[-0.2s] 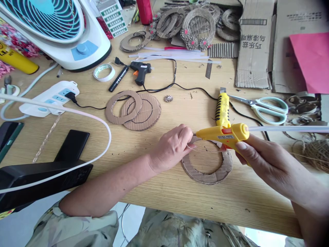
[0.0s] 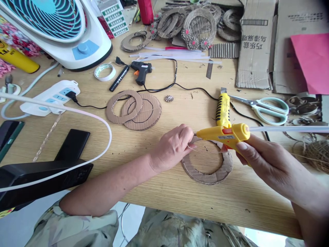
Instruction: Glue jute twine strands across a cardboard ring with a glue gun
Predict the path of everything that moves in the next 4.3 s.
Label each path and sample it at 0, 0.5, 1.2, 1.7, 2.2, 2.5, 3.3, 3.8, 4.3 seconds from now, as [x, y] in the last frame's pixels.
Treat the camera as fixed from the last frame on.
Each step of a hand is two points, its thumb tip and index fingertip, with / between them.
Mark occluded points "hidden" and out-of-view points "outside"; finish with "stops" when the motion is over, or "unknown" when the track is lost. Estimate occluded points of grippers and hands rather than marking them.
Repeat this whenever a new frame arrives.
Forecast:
yellow hot glue gun: [230, 136] [231, 135] [230, 134] [232, 133] [231, 134] [225, 132] [266, 119] [266, 123] [265, 124]
jute twine strand: [202, 148] [202, 147] [205, 145] [204, 145] [204, 145] [203, 144] [197, 142] [204, 142] [209, 139]
left hand: [195, 143]/[189, 144] [198, 144]/[190, 144] [198, 145]/[190, 143] [198, 144]/[190, 143] [199, 144]/[191, 142] [198, 145]/[191, 142] [193, 144]/[194, 138] [195, 145]/[195, 139] [196, 145]/[198, 140]
right hand: [237, 147]/[234, 154] [239, 146]/[238, 153] [237, 146]/[229, 146] [238, 145]/[231, 146] [236, 146]/[235, 149] [232, 146]/[236, 151] [274, 133]/[255, 132] [274, 134]/[254, 136] [275, 138]/[256, 138]

